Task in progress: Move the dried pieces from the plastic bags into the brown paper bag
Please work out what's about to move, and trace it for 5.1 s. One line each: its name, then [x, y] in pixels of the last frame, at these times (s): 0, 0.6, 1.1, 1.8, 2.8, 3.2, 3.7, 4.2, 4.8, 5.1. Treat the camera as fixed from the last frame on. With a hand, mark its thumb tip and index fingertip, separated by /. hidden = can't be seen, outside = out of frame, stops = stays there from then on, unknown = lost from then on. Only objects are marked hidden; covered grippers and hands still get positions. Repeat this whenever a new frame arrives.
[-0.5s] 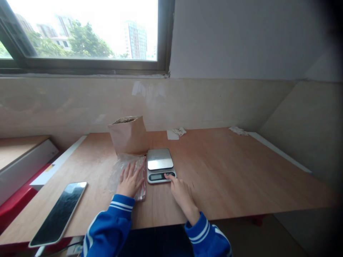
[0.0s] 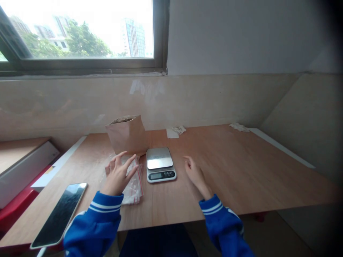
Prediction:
handful of dried brown pieces: hidden hidden hidden hidden [163, 137] [164, 154] [161, 153] [161, 156] stops
left hand: [136, 167]/[135, 158] [134, 121]/[135, 122] [130, 121]/[131, 123] unknown
right hand: [187, 163]/[184, 158] [194, 159]/[191, 157] stops

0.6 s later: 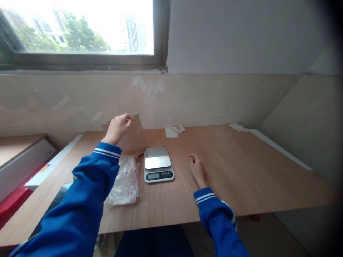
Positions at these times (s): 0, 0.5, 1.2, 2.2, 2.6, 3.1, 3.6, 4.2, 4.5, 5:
handful of dried brown pieces: hidden hidden hidden [161, 136] [161, 154] [158, 152] [158, 156] stops

